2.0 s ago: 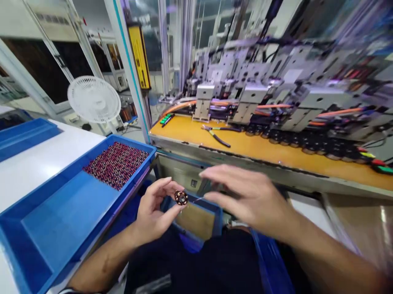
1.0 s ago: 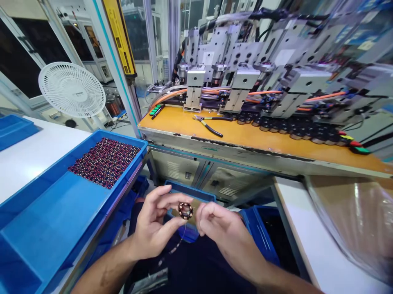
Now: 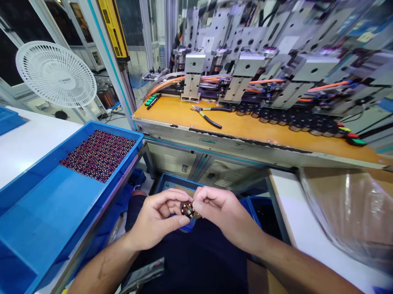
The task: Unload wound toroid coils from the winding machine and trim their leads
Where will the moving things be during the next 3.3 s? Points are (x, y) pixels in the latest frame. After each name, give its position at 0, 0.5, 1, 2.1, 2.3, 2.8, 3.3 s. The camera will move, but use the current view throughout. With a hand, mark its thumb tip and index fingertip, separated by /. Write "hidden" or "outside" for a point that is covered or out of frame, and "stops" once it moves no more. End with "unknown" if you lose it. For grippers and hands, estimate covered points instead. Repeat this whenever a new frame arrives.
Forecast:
copper-wound toroid coil: (188, 210) (191, 211) (201, 231) (192, 226) (192, 226) (186, 229) (189, 232)
left hand: (190, 222)/(191, 200) (192, 223)/(195, 204) (199, 244)/(201, 227) (192, 241)/(194, 220) (194, 247)/(196, 216) (186, 250)/(194, 224) (187, 249)/(197, 224)
right hand: (191, 203)/(201, 215) (195, 214)/(208, 225) (189, 220)/(194, 219) (201, 221)/(208, 238) (201, 223)/(207, 240) (216, 227)/(209, 225) (207, 229)/(200, 237)

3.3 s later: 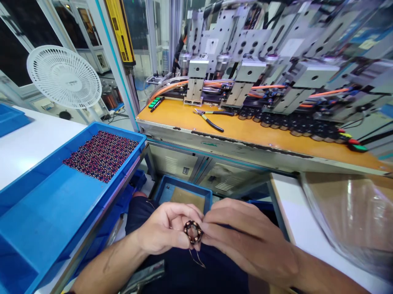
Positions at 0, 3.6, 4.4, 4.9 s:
copper-wound toroid coil: (193, 232) hidden hidden (180, 200)

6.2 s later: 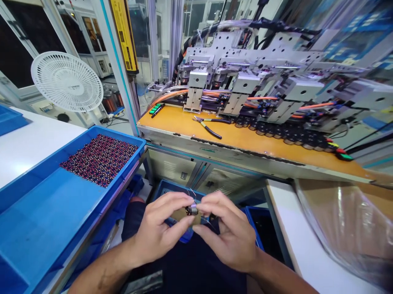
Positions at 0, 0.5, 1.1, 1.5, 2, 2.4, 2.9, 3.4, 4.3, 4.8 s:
copper-wound toroid coil: (192, 210) (191, 211) (189, 216) (184, 208) (165, 194) (172, 192) (174, 195) (174, 195) (175, 202) (173, 206)
green and black cutting pliers: (208, 125) (208, 125) (208, 125) (208, 125) (209, 133) (212, 207) (198, 224) (198, 225) (207, 230) (203, 232)
left hand: (192, 218)/(197, 205) (191, 218)/(195, 210) (187, 224)/(198, 218) (181, 215)/(189, 214) (164, 201)/(168, 196) (171, 199)/(176, 194) (173, 203)/(178, 199) (174, 203)/(179, 199) (173, 213)/(165, 204) (170, 217)/(163, 205)
right hand: (197, 222)/(195, 211) (214, 215)/(213, 222) (203, 216)/(207, 231) (208, 133)/(211, 131) (205, 141)/(210, 136) (211, 219)/(204, 199) (201, 248)/(194, 213) (199, 244)/(191, 213) (219, 260)/(204, 223) (212, 262)/(199, 222)

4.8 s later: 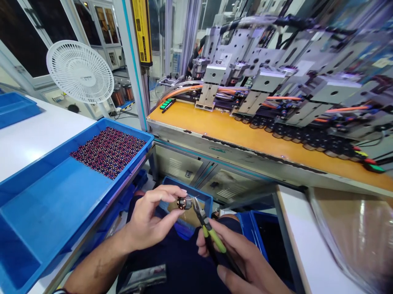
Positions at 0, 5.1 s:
green and black cutting pliers: (209, 231) (198, 109)
left hand: (179, 214)/(175, 202) outside

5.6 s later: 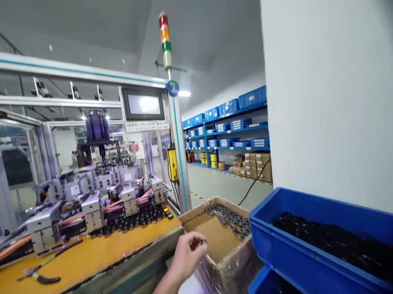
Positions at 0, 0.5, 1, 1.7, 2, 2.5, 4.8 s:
silver metal ring core: (203, 243) (182, 275) outside outside outside outside hidden
left hand: (210, 246)/(208, 242) (189, 287)/(185, 266) outside outside outside outside unknown

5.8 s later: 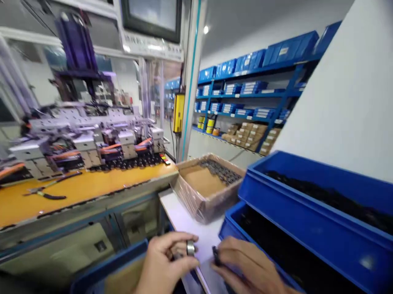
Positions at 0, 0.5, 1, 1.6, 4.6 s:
silver metal ring core: (191, 248) (208, 255) (209, 259) (221, 264) hidden
black plastic end cap: (187, 248) (205, 254) (205, 258) hidden hidden
left hand: (206, 270)/(197, 243) (218, 270)/(214, 244) (218, 278)/(213, 249) (212, 269)/(221, 258) (230, 177)/(226, 176)
right hand: (224, 261)/(224, 270) (223, 260)/(216, 246) (229, 269)/(217, 257) (232, 265)/(221, 260) unknown

